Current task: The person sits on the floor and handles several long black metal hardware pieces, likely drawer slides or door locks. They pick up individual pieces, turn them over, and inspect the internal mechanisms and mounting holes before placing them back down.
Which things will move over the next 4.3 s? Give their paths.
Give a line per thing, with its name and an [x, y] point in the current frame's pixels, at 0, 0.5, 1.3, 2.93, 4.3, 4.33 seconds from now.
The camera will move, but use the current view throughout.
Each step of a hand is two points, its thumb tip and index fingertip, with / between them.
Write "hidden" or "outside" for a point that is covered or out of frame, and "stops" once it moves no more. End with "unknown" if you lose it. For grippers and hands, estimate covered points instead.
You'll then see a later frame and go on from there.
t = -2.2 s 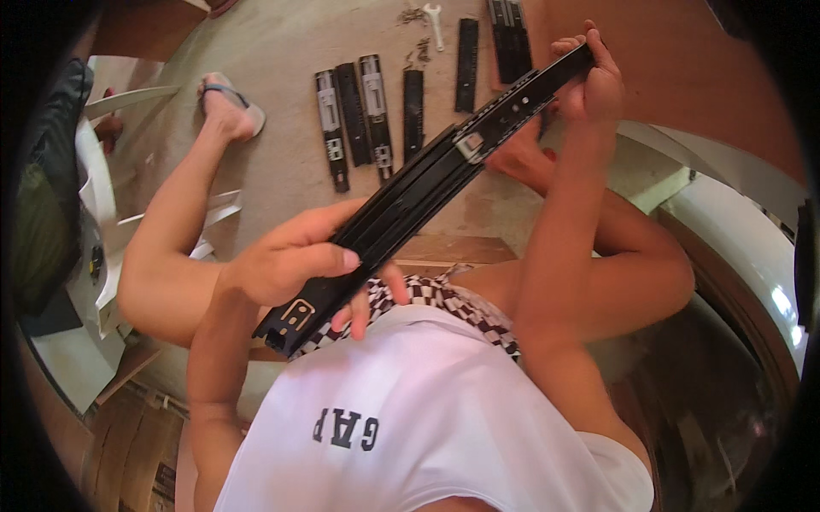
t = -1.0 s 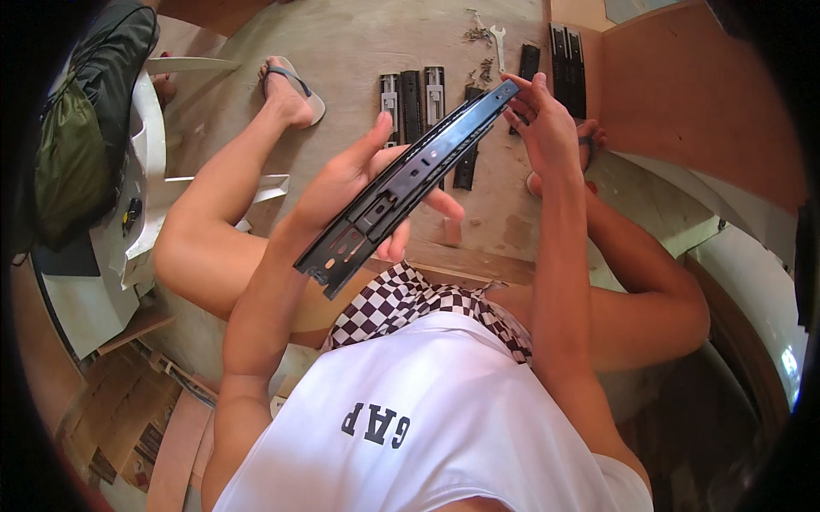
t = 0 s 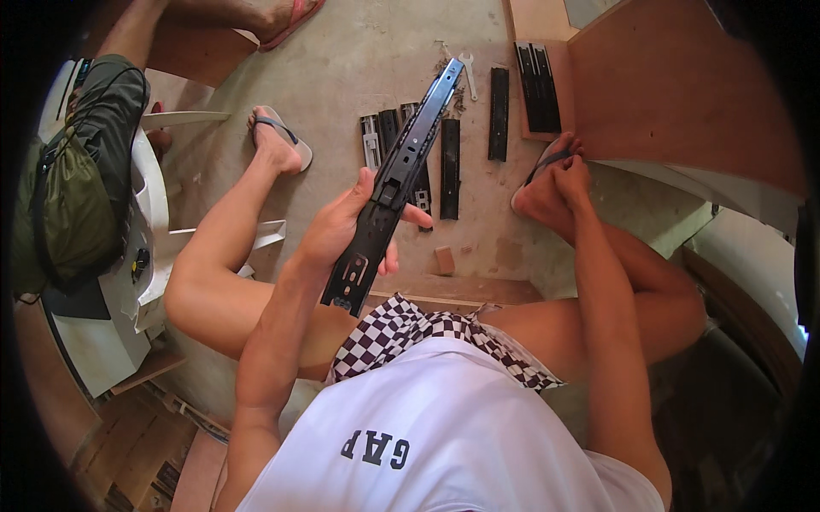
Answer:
black metal drawer slide: [397, 179] [422, 152] [416, 178] [410, 206] [469, 165] [470, 163]
left hand: [363, 165]/[408, 178] [393, 179]/[415, 199] [411, 162]/[425, 155] [395, 184]/[413, 208] [405, 243]/[395, 229] [405, 243]/[395, 230]
right hand: [556, 164]/[567, 161] [509, 35]/[502, 27] [501, 78]/[454, 94] [489, 122]/[486, 124] [597, 55]/[589, 48] [602, 55]/[589, 48]

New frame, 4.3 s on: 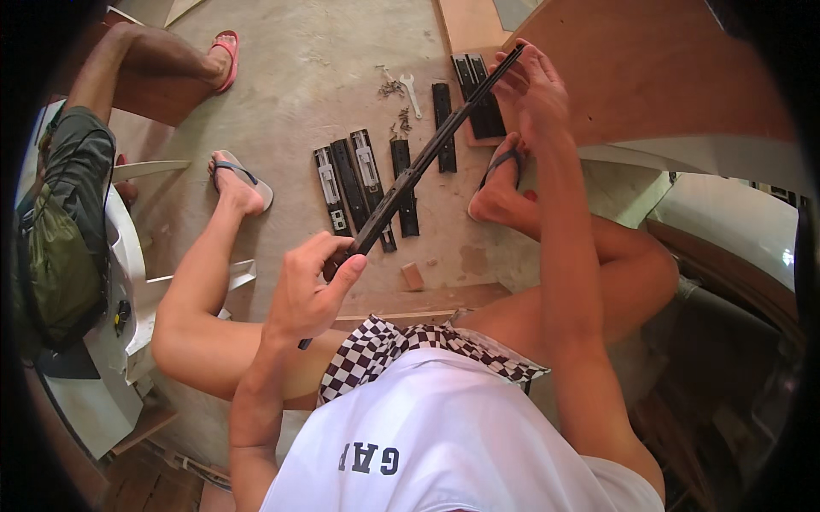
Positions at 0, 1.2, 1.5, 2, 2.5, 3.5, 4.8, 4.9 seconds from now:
black metal drawer slide: [413, 175] [308, 206] [312, 201] [356, 119] [369, 132] [342, 116] [361, 72] [360, 72]
black metal drawer slide: [406, 201] [406, 201] [406, 201] [406, 201] [406, 201] [406, 201] [405, 175] [404, 177]
left hand: [363, 259]/[353, 249] [330, 207]/[344, 218] [340, 192]/[355, 207] [287, 173]/[350, 200] [340, 211]/[350, 203] [356, 162]/[359, 161] [365, 109]/[354, 105] [366, 113]/[356, 109]
right hand: [526, 49]/[515, 45] [421, 103]/[373, 105] [384, 122]/[368, 103] outside [527, 33]/[503, 35] [363, 140]/[360, 140] [401, 216]/[424, 200] [403, 213]/[425, 199]

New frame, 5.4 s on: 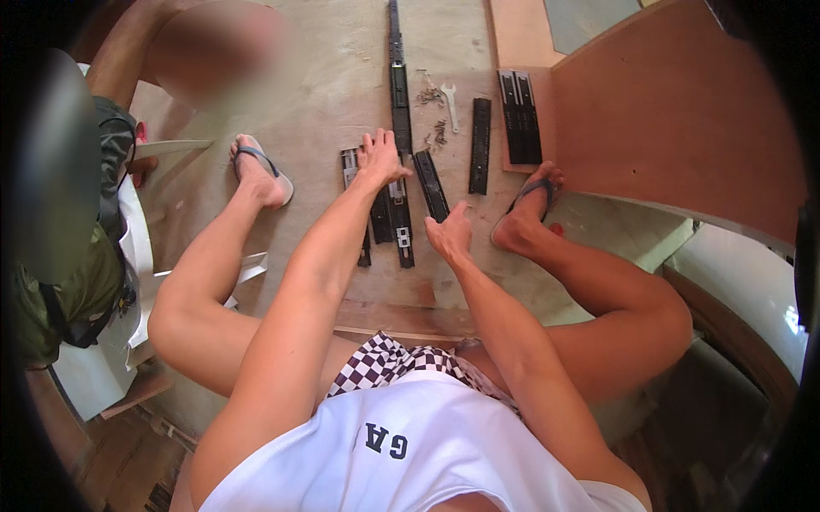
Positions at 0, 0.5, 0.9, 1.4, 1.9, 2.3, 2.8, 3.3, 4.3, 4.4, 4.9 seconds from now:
black metal drawer slide: [432, 188] [428, 172] [399, 190] [425, 219] [440, 214] [484, 263] [447, 300] [450, 321] [381, 67] [384, 64] [383, 75]
left hand: [408, 172]/[388, 134] [415, 138]/[431, 140] [384, 131]/[391, 124] [365, 139]/[415, 155] [378, 137]/[421, 157] [388, 160]/[435, 173] [395, 235]/[435, 267] [358, 333]/[356, 332] [362, 93]/[362, 103] [369, 92]/[367, 103] [384, 125]/[368, 127]
right hand: [431, 222]/[455, 207] [417, 172]/[417, 165] [415, 211]/[401, 189] [410, 202]/[403, 214] [414, 210]/[407, 219] [462, 162]/[460, 174] [492, 144]/[488, 145] [502, 135]/[496, 135] [446, 255]/[455, 228] [448, 256]/[458, 229] [425, 250]/[442, 224]

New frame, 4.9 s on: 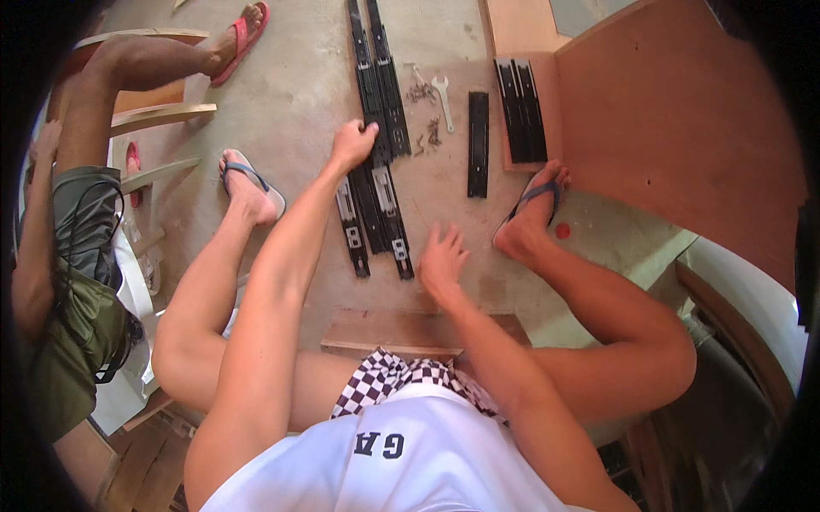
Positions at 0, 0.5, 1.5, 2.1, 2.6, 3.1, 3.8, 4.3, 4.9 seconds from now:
black metal drawer slide: [478, 145] [478, 145] [485, 146] [472, 158] [378, 261] [375, 237] [407, 232] [430, 218] [503, 272]
black metal drawer slide: [369, 209] [366, 222] [358, 230] stops
left hand: [378, 126]/[362, 128] [381, 179]/[359, 148] [373, 166]/[354, 154] [402, 208]/[394, 195] [392, 194]/[403, 174] [385, 187]/[396, 194] [419, 204]/[422, 209] [420, 206]/[444, 219] [421, 305]/[473, 294]
right hand: [427, 254]/[443, 227] [401, 253]/[403, 232] [454, 198]/[475, 189] [454, 165]/[459, 171] [431, 272]/[398, 267] [413, 261]/[398, 261] [432, 240]/[418, 260] [441, 235]/[456, 234] [619, 112]/[609, 116]

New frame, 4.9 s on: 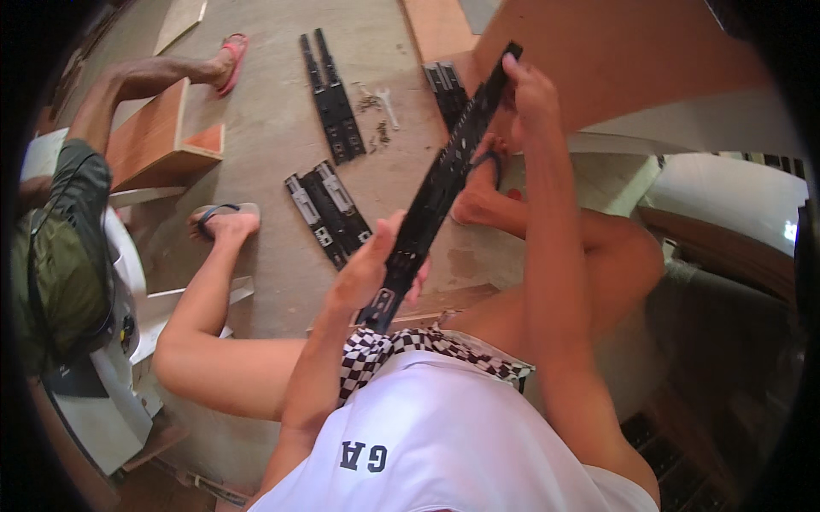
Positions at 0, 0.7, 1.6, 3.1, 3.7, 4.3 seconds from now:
black metal drawer slide: [442, 186] [436, 159] [295, 107] [305, 105] stops
black metal drawer slide: [331, 215] [331, 215] [331, 215] [331, 215] [331, 226] [332, 237]
left hand: [375, 220]/[429, 228] [408, 250]/[418, 224] [314, 130]/[299, 135] [340, 172]/[309, 155] [336, 200]/[302, 177] [321, 166]/[305, 166]
right hand: [509, 56]/[504, 63] outside/[496, 12] [576, 45]/[558, 15] [570, 39]/[546, 14] [556, 45]/[540, 26] [550, 50]/[535, 30]

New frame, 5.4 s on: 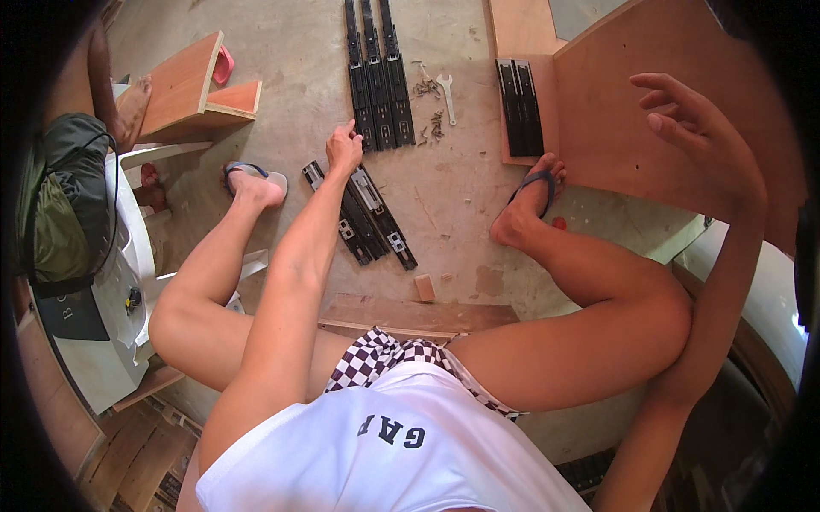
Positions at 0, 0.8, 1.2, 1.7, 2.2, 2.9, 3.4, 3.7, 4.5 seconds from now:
black metal drawer slide: [361, 221] [361, 221] [361, 221] [361, 221] [358, 217] [357, 221] [361, 222] [360, 222] [380, 345]
left hand: [359, 135]/[353, 119] [376, 155]/[376, 140] [376, 151]/[376, 140] [376, 149]/[378, 142] [364, 203]/[340, 195] [348, 195]/[318, 163] [357, 204]/[327, 161] [355, 196]/[328, 160] [226, 138]/[253, 137]
right hand: [651, 123]/[639, 87] [648, 119]/[636, 85] [646, 119]/[636, 84] [647, 119]/[635, 82] [640, 118]/[626, 75] [640, 122]/[619, 71] [647, 123]/[620, 69] [640, 135]/[612, 83] [414, 223]/[427, 160]

